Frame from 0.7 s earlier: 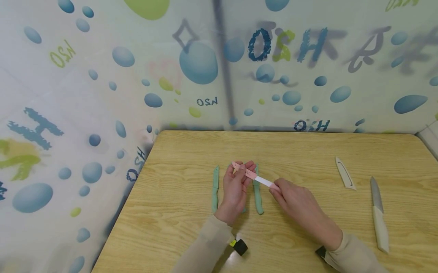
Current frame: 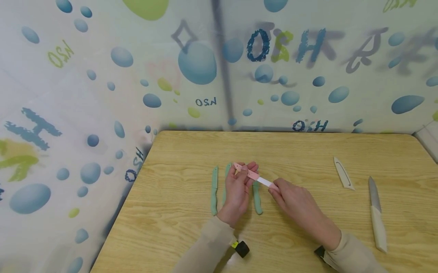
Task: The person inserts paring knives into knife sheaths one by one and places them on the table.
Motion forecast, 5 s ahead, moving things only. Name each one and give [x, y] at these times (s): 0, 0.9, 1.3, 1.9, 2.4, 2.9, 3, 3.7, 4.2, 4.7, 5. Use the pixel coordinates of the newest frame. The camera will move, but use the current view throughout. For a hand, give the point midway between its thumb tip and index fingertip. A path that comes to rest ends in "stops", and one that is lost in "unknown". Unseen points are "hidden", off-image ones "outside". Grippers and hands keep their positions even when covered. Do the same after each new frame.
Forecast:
pink knife sheath: [246, 171] [250, 173] [251, 174] [253, 174] [254, 175] [255, 175] [255, 175] [257, 176] [257, 176] [265, 172] [267, 174]
left hand: [241, 165] [245, 166] [246, 166] [248, 167] [249, 168] [251, 168] [251, 169] [253, 169] [254, 168] [235, 164] [224, 163]

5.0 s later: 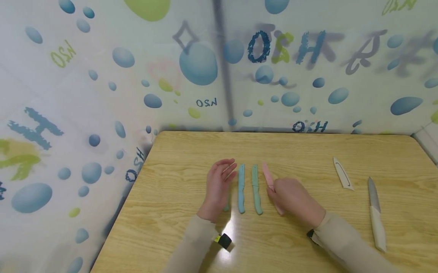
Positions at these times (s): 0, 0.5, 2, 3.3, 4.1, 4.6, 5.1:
pink-handled paring knife: [271, 187] [269, 189] [266, 197] stops
cream slotted knife sheath: [343, 174] [343, 174] [339, 171] [308, 180] [310, 184] [303, 180] [298, 169]
left hand: [225, 163] [220, 163] [217, 164] [272, 164] [307, 174] [299, 173] [294, 171]
right hand: [271, 194] [266, 195] [336, 176] [323, 174] [358, 183] [359, 184] [362, 190]

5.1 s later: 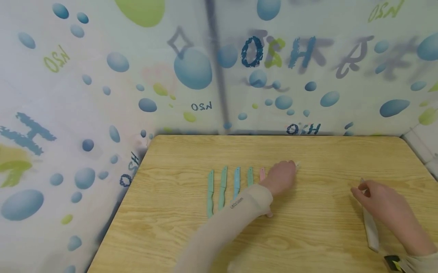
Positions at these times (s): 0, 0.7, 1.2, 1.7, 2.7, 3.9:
cream slotted knife sheath: [292, 171] [267, 160] [253, 161] [240, 165] [235, 170] [236, 174]
large cream-handled knife: [369, 217] [362, 212] [354, 208] [347, 204] [312, 186] [290, 195]
left hand: [288, 173] [268, 158] [253, 159] [241, 162] [232, 163] [230, 166]
right hand: [355, 191] [366, 217] unknown

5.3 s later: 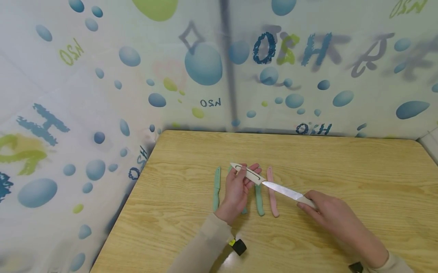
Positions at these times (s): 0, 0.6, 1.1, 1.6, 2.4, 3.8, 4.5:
cream slotted knife sheath: [248, 174] [250, 175] [254, 175] [256, 176] [256, 177] [258, 179] hidden
large cream-handled knife: [303, 199] [299, 199] [296, 196] [294, 196] [291, 195] [285, 194] hidden
left hand: [242, 165] [245, 166] [248, 167] [249, 167] [250, 169] [252, 171] unknown
right hand: [298, 205] [295, 203] [292, 201] [289, 200] [286, 200] [281, 198] unknown

